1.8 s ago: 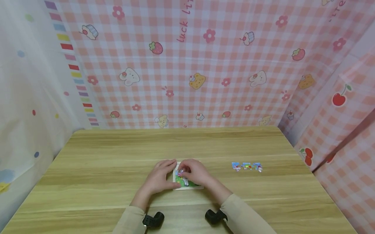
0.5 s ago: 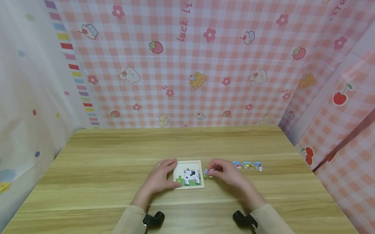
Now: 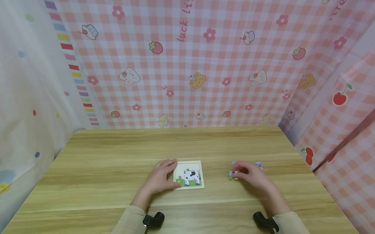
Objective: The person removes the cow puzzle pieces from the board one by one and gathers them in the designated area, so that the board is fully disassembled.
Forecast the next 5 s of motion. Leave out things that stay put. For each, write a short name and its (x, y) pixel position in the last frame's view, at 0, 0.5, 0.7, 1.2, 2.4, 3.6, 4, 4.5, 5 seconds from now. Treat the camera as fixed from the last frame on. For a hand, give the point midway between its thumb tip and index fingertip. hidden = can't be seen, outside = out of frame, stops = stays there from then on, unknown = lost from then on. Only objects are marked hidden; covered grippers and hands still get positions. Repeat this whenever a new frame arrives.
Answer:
right hand: (228, 171) (235, 170) (235, 170) (235, 170) (201, 169) (187, 170) stops

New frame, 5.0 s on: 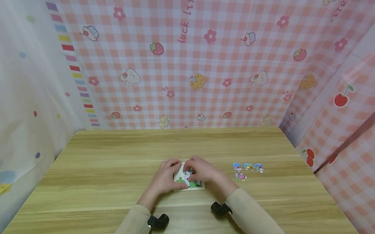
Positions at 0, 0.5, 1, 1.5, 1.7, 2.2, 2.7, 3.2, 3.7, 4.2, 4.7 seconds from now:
white cow body puzzle piece: (189, 175) (189, 174) (190, 174) (198, 174) (209, 176) (232, 177) (249, 177) (253, 178) stops
right hand: (185, 173) (185, 171) (185, 170) (193, 169) (204, 170) (227, 171) (242, 171) (247, 171) (246, 170) (247, 167) (232, 167)

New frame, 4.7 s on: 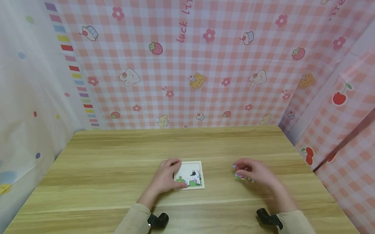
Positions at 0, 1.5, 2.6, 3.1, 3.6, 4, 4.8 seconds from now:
right hand: (232, 166) (194, 170) (193, 172) (193, 171) (193, 171) (193, 171) (196, 169)

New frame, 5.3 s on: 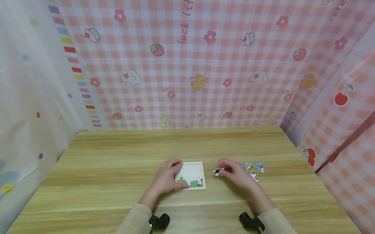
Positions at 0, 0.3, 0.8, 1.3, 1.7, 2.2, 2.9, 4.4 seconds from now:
black-spotted cow puzzle piece: (219, 172) (234, 173) (257, 174) (265, 177) stops
right hand: (215, 168) (230, 169) (252, 170) (259, 172) (258, 171) (257, 172) (252, 167) (186, 176)

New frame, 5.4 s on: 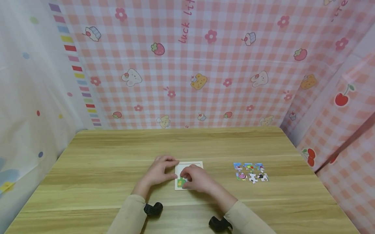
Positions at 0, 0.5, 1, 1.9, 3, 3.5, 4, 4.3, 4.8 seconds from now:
green grass corner puzzle piece: (182, 183) (181, 183) (182, 182) (181, 182) (192, 182) (218, 185) (240, 188) (242, 189) (244, 189)
right hand: (181, 179) (182, 179) (182, 179) (182, 176) (191, 174) (216, 178) (235, 180) (238, 180) (239, 181)

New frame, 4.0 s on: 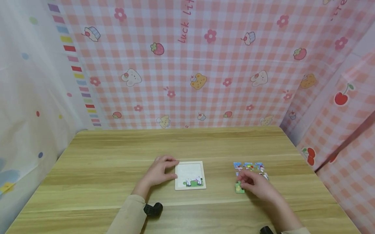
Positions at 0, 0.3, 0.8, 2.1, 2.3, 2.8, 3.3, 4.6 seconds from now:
right hand: (235, 180) (238, 179) (239, 180) (202, 174) (195, 175) (189, 175) stops

